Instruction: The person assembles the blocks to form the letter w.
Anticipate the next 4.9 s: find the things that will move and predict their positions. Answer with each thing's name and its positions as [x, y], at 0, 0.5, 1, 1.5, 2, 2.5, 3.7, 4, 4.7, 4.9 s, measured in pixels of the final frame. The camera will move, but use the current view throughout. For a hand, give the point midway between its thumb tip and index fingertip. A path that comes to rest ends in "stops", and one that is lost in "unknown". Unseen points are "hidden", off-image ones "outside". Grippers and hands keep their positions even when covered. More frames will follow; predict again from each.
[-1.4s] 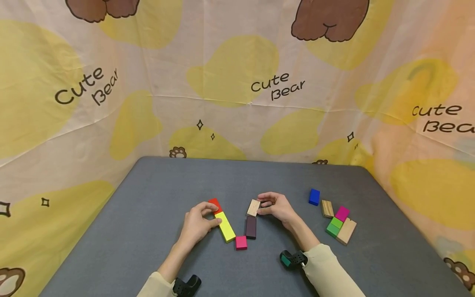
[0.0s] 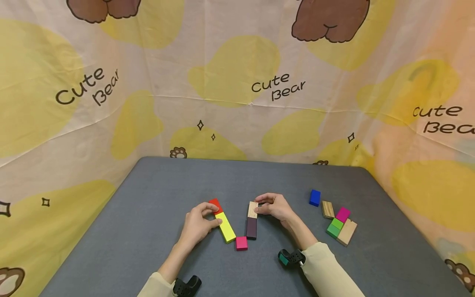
right hand: [253, 206] [252, 206] [257, 203] [304, 205] [327, 210] [332, 222] [327, 227] stops

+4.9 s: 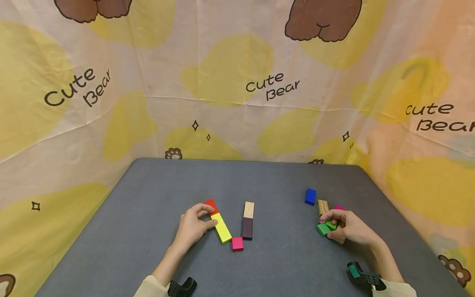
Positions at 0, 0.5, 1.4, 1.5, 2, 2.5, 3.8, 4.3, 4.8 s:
darker green cube: [323, 229] [322, 227] [320, 220] [318, 220] [299, 219] [276, 207] [259, 200] stops
right hand: [322, 229] [321, 226] [318, 219] [316, 219] [296, 219] [275, 207] [258, 199] stops

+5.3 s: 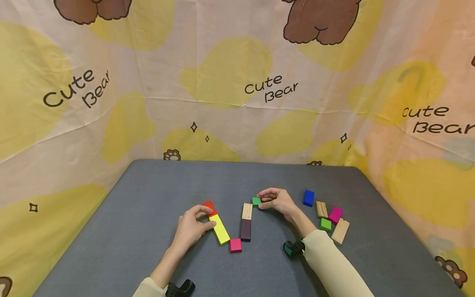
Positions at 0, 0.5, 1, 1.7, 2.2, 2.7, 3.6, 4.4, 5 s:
right hand: [256, 201] [256, 200] [257, 199] [262, 197] [292, 202] [319, 205] [319, 207] stops

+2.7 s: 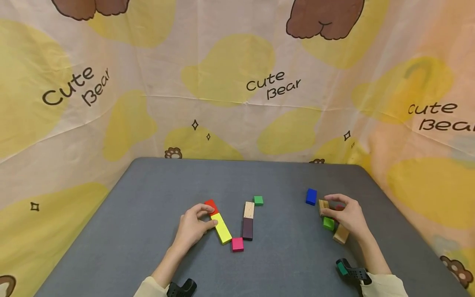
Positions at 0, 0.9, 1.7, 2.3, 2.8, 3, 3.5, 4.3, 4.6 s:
striped wooden block: [324, 207] [324, 207] [324, 208] [325, 208] [329, 201] [326, 200] [304, 206] [285, 218] [279, 216]
right hand: [322, 204] [321, 206] [322, 209] [322, 209] [327, 201] [325, 200] [303, 206] [283, 217] [275, 215]

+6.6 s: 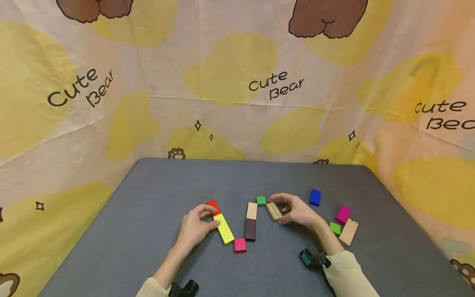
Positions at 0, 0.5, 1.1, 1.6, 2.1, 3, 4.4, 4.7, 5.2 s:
right hand: [271, 210] [271, 210] [271, 211] [273, 208] [307, 205] [340, 208] [338, 211] [338, 211] [337, 206]

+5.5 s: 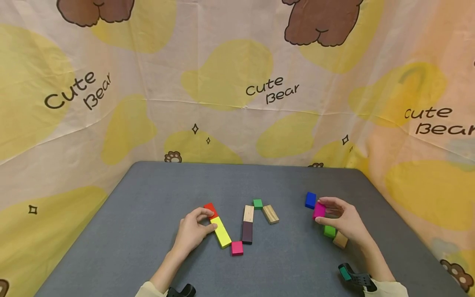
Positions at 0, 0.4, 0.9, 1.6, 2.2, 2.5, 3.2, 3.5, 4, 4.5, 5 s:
magenta rectangular block: [320, 211] [296, 228] [289, 233] [282, 231] stops
right hand: [316, 211] [292, 227] [288, 232] [281, 228] [280, 228] [280, 228] [279, 229] [279, 229] [292, 222] [322, 219] [324, 223]

